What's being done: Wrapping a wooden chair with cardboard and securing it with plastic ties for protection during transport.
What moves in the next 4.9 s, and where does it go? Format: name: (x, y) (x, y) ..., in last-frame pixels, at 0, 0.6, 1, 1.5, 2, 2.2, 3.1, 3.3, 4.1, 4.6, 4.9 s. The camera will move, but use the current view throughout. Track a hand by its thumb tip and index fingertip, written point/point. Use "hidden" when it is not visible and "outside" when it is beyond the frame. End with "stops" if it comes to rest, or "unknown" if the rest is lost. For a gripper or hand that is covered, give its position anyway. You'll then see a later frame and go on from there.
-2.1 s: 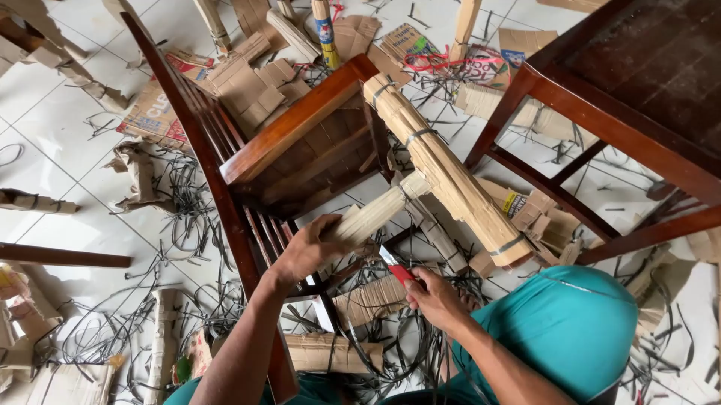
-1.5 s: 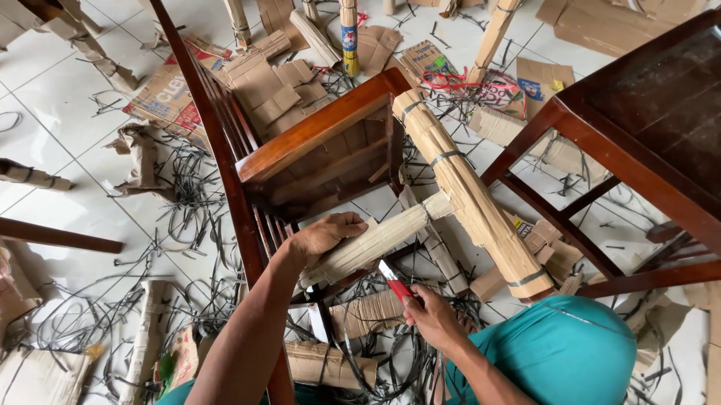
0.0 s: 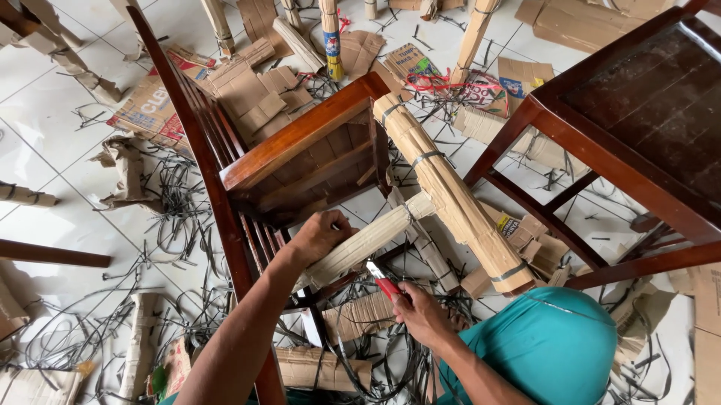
red utility knife: (386, 287) (390, 287) (406, 287) (410, 277) (385, 362) (386, 368) (382, 390) stops
gray plastic tie strand: hidden hidden hidden hidden hidden hidden (363, 313) (361, 314) (348, 284) (342, 271) (334, 273)
left hand: (356, 233)/(350, 233) (341, 248)/(340, 249) (350, 269)/(338, 265) (349, 261)/(340, 260) (348, 268)/(339, 262) (357, 271)/(340, 264) (348, 268)/(340, 265) (352, 273)/(340, 264) (354, 271)/(345, 259) (342, 253)/(333, 246) (334, 233)/(335, 244)
right hand: (394, 301)/(393, 289) (395, 303)/(396, 291) (410, 298)/(412, 291) (415, 290)/(415, 286) (395, 366)/(396, 367) (401, 375)/(401, 374) (351, 332)/(351, 316) (352, 328)/(355, 329) (347, 290)/(337, 292) (347, 279)/(337, 274) (349, 285)/(337, 279)

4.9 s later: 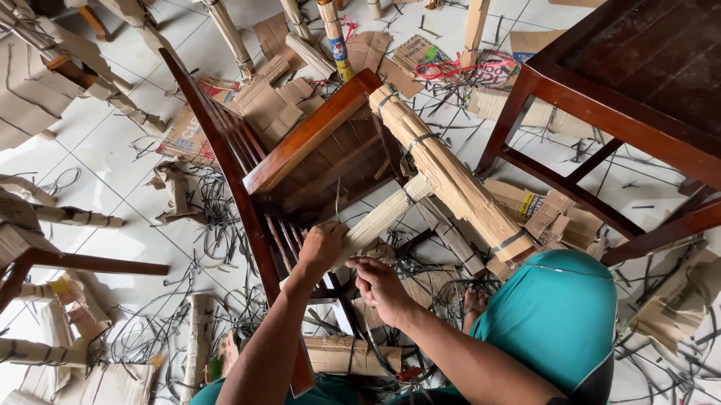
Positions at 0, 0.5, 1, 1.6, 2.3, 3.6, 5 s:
gray plastic tie strand: (346, 259) (360, 255) (359, 273) (350, 264) (355, 264) (349, 264) (338, 246)
left hand: (344, 223)/(347, 234) (333, 225)/(332, 242) (356, 265)/(367, 267) (368, 279)/(372, 280) (352, 268)/(361, 275) (351, 271)/(351, 275) (334, 239)/(330, 243)
right hand: (359, 268)/(348, 264) (374, 275)/(364, 265) (375, 300)/(368, 307) (347, 263)/(350, 269) (361, 278)/(358, 281) (361, 268)/(358, 260) (351, 251)/(344, 257)

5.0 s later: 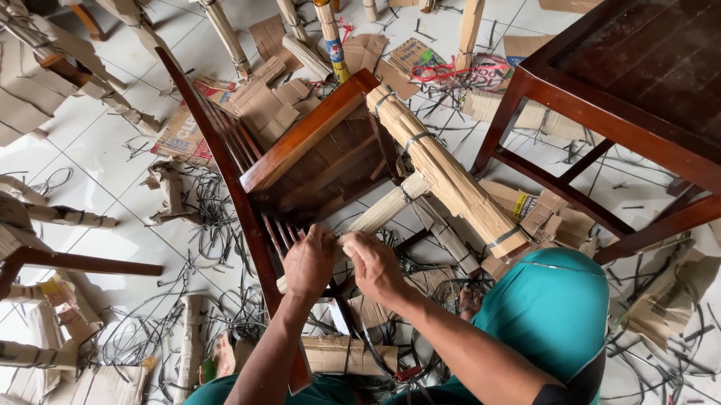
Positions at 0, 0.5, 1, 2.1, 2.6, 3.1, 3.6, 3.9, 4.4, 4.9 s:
gray plastic tie strand: (338, 243) (340, 241) (343, 252) (341, 244) (340, 245) (346, 248) (349, 248) (352, 253) (354, 256) (335, 248)
left hand: (334, 236)/(330, 240) (330, 242)/(324, 242) (335, 262)/(342, 259) (342, 252)/(345, 253) (340, 250)/(343, 254) (350, 258)/(351, 254) (343, 253)/(350, 257) (340, 253)/(346, 258) (346, 254)/(351, 259) (327, 247)/(331, 252)
right hand: (352, 247)/(345, 253) (357, 247)/(355, 258) (357, 241)/(351, 254) (352, 245)/(330, 228) (350, 244)/(336, 226) (354, 247)/(356, 253) (375, 237)/(373, 247) (363, 272)/(357, 271) (374, 291)/(387, 304) (387, 308)/(404, 324)

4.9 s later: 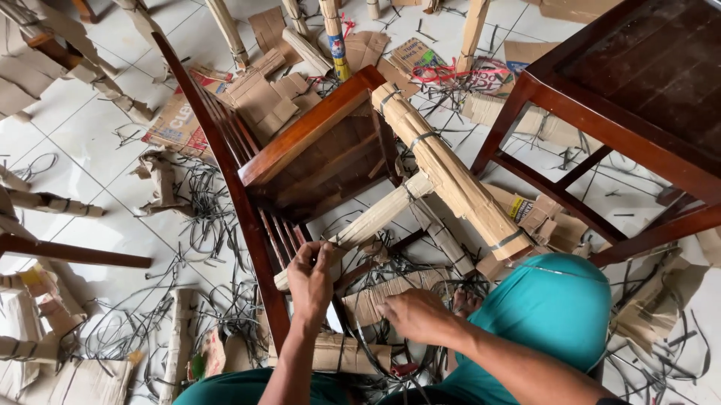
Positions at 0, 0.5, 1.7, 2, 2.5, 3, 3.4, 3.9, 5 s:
gray plastic tie strand: (336, 245) (336, 247) (341, 234) (343, 239) (346, 237) (342, 234) (341, 231) (345, 231) (351, 248)
left hand: (328, 244)/(332, 249) (327, 243)/(334, 249) (338, 229)/(338, 229) (334, 223)/(329, 229) (342, 238)/(351, 234) (341, 237)/(345, 240) (336, 231)/(335, 233) (339, 238)/(342, 234) (350, 261)/(355, 264)
right hand: (385, 307)/(402, 323) (471, 292)/(476, 251) (351, 236)/(351, 248) (353, 239)/(351, 252) (351, 241)/(355, 250) (353, 236)/(335, 222) (350, 236)/(338, 218) (347, 231)/(350, 227) (361, 219)/(356, 230)

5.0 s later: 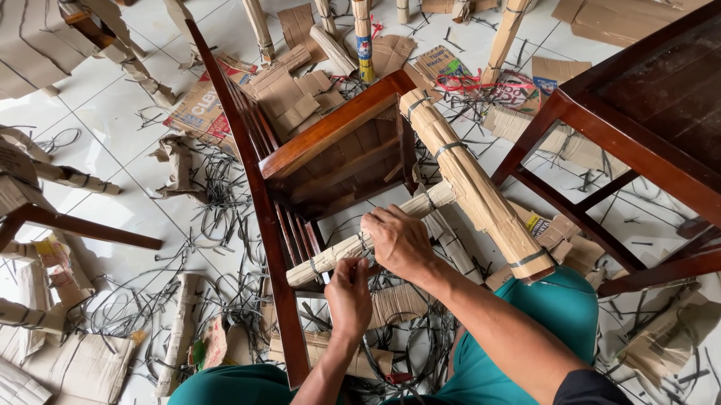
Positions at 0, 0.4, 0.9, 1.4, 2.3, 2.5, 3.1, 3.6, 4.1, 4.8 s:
red utility knife: (400, 379) (400, 379) (400, 379) (400, 379) (410, 365) (438, 334) (415, 295) (401, 282) (400, 272) (396, 263)
left hand: (364, 264)/(367, 268) (364, 274)/(371, 278) (375, 279)/(378, 279) (349, 232)/(381, 256) (358, 263)/(363, 265) (356, 262)/(359, 267) (359, 268)/(359, 276) (356, 268)/(358, 276) (357, 268)/(360, 278) (365, 267)/(367, 276)
right hand: (378, 224)/(372, 234) (367, 219)/(358, 222) (384, 254)/(382, 258) (404, 298)/(420, 316) (433, 376)/(423, 360) (476, 344)/(453, 336) (442, 296)/(424, 303) (413, 301)/(401, 293) (411, 294)/(410, 299) (409, 281)/(414, 270)

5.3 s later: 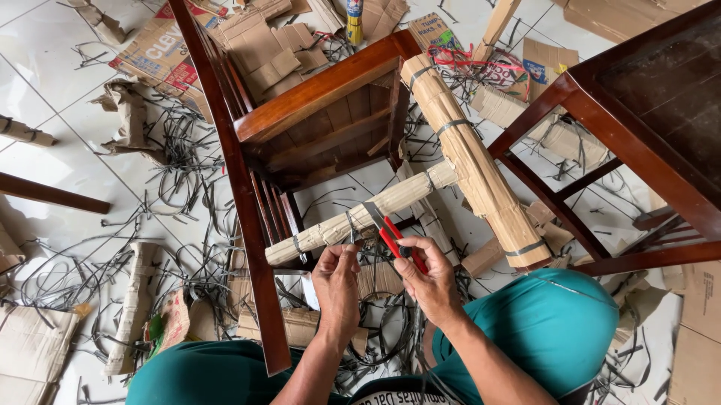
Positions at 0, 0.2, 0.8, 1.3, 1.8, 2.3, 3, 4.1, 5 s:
red utility knife: (392, 235) (390, 236) (390, 233) (392, 233) (396, 239) (403, 244) (391, 251) (380, 262) (383, 315)
left hand: (352, 245)/(354, 256) (350, 245)/(354, 255) (353, 244)/(355, 257) (353, 244)/(355, 256) (354, 244)/(356, 256) (353, 244)/(356, 255) (349, 245)/(352, 257) (357, 258)/(364, 264) (345, 261)/(364, 277)
right hand: (399, 262)/(398, 248) (402, 260)/(394, 250) (398, 255)/(392, 246) (401, 248)/(390, 229) (393, 254)/(402, 243) (396, 256)/(400, 246) (388, 267)/(394, 252) (374, 270)/(369, 251) (393, 319)/(387, 313)

